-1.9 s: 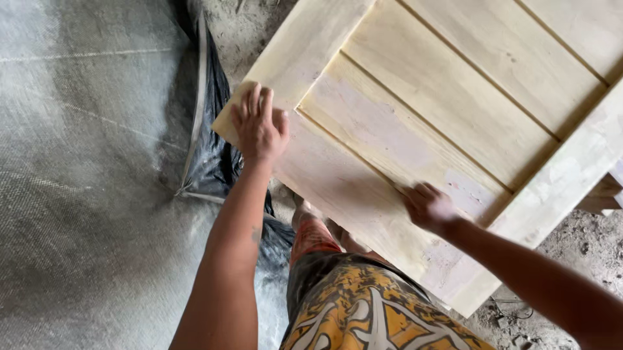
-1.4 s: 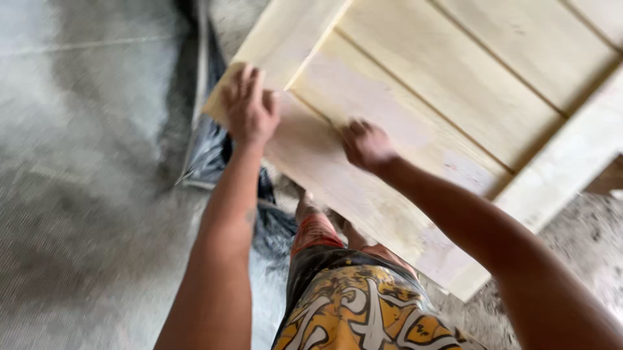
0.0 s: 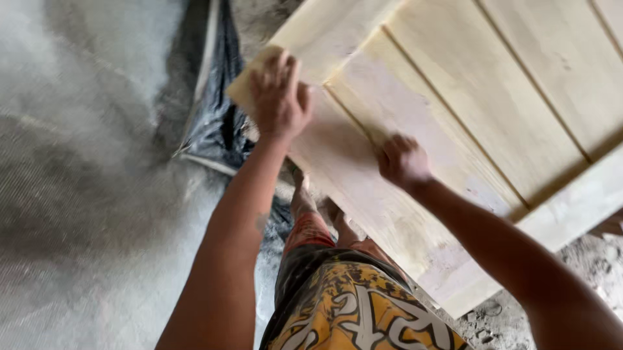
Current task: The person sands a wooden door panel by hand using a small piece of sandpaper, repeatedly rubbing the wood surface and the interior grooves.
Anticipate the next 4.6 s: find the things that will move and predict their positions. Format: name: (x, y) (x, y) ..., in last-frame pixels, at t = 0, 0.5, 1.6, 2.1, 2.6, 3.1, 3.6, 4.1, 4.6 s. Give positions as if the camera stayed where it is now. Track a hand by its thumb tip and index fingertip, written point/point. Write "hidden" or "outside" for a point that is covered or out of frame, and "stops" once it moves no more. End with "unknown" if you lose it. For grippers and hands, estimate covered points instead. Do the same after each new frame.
small folded sandpaper strip: (376, 139) (444, 212) (411, 177) (393, 153) (331, 99) (449, 226) (334, 97) (449, 224) (351, 122)
left hand: (309, 83)/(292, 59) (307, 83)/(292, 54) (307, 82)/(291, 55) (303, 87)/(293, 65) (300, 86)/(285, 64) stops
right hand: (382, 148)/(389, 154) (440, 212)/(448, 219) (411, 183)/(418, 186) (390, 165)/(396, 165) (338, 110)/(348, 114) (449, 229)/(450, 226) (334, 106)/(342, 108) (445, 221)/(446, 221) (358, 133)/(363, 131)

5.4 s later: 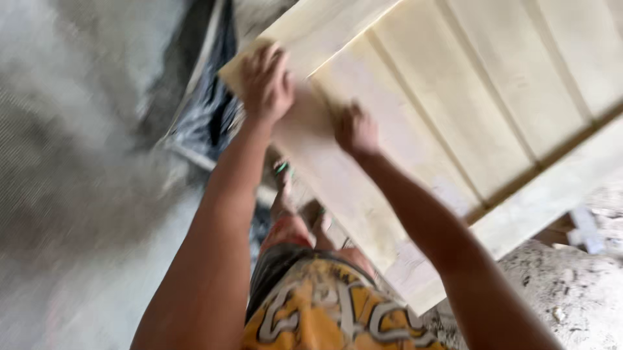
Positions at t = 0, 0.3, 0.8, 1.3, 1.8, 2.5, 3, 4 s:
small folded sandpaper strip: (334, 108) (412, 213) (338, 107) (381, 167) (418, 214) (357, 142) (400, 206) (362, 143)
left hand: (287, 78)/(284, 57) (291, 65)/(285, 46) (295, 71)/(289, 52) (293, 74)/(289, 53) (318, 108)/(326, 97) (327, 120)/(331, 106) (292, 65)/(302, 43) (288, 58)/(298, 40)
right hand: (343, 125)/(346, 121) (411, 214)/(416, 217) (345, 128)/(350, 124) (386, 179)/(382, 163) (420, 222)/(423, 217) (359, 161)/(363, 154) (401, 208)/(399, 201) (377, 158)/(370, 156)

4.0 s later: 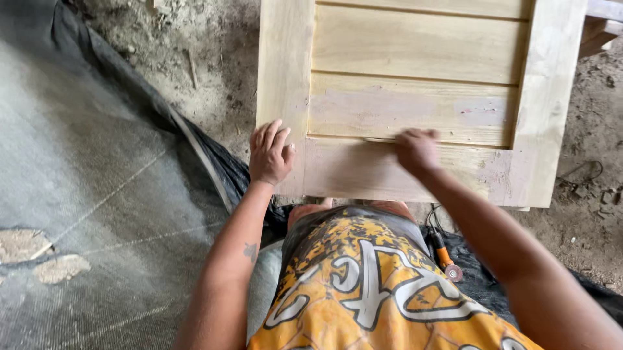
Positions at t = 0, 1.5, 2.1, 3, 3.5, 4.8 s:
small folded sandpaper strip: (383, 141) (437, 145) (380, 149) (391, 143) (385, 150) (470, 157)
left hand: (292, 145)/(287, 129) (426, 152)/(423, 147) (374, 149)/(368, 147) (381, 145)/(379, 143) (375, 152)/(375, 149) (443, 157)/(442, 157)
right hand: (403, 140)/(397, 143) (543, 163)/(570, 162) (544, 161)/(566, 161) (537, 162)/(560, 164) (538, 163)/(559, 164) (538, 162)/(554, 167)

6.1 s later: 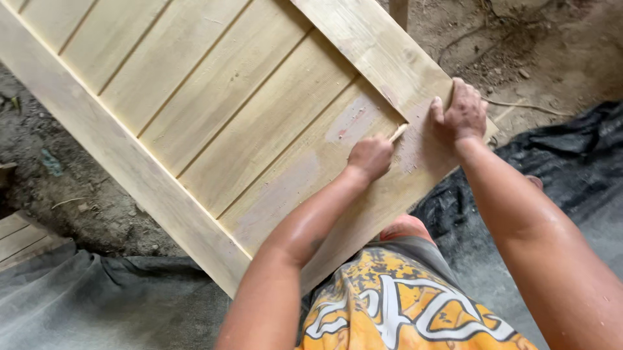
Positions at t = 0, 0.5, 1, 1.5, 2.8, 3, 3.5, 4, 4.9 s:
small folded sandpaper strip: (398, 132) (303, 211) (296, 229) (372, 156) (382, 145) (373, 152) (378, 153) (284, 242) (352, 174)
left hand: (375, 158)/(374, 159) (295, 225)/(289, 225) (291, 239)/(291, 233) (353, 180)/(355, 177) (366, 167)/(363, 166) (360, 175)/(357, 177) (361, 173)/(361, 170) (283, 249)/(285, 239) (344, 191)/(341, 190)

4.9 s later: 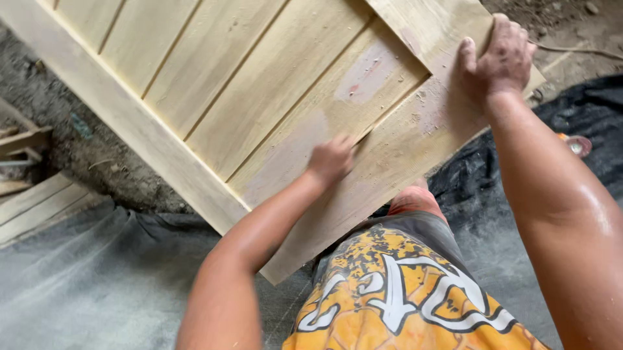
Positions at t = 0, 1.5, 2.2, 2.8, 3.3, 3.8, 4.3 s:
small folded sandpaper strip: (361, 134) (379, 122) (357, 141) (302, 188) (348, 154) (410, 94) (302, 187)
left hand: (352, 153)/(349, 151) (366, 138)/(364, 136) (348, 157)/(347, 149) (295, 202)/(298, 191) (330, 170)/(335, 161) (380, 124)/(384, 117) (293, 203)/(296, 192)

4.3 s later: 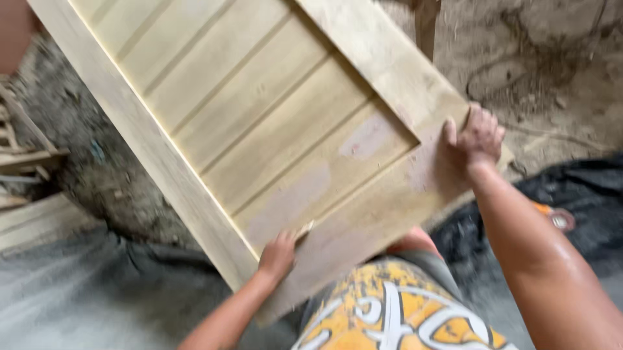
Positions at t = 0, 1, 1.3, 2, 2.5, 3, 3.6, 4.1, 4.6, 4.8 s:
small folded sandpaper strip: (304, 229) (329, 212) (337, 204) (295, 240) (375, 176) (385, 167) (294, 233) (402, 157) (272, 190) (311, 150)
left hand: (294, 244)/(297, 234) (324, 222)/(328, 216) (326, 218)/(331, 210) (290, 248)/(291, 247) (362, 191)/(364, 188) (369, 185)/(373, 178) (287, 246)/(292, 235) (385, 171)/(392, 158) (268, 201)/(269, 189) (303, 158)/(307, 151)
right hand: (446, 122)/(473, 107) (449, 119)/(476, 103) (453, 120)/(476, 106) (454, 119)/(474, 106) (455, 121)/(476, 108) (448, 116)/(476, 101) (448, 115)/(473, 101) (458, 120)/(479, 103) stops

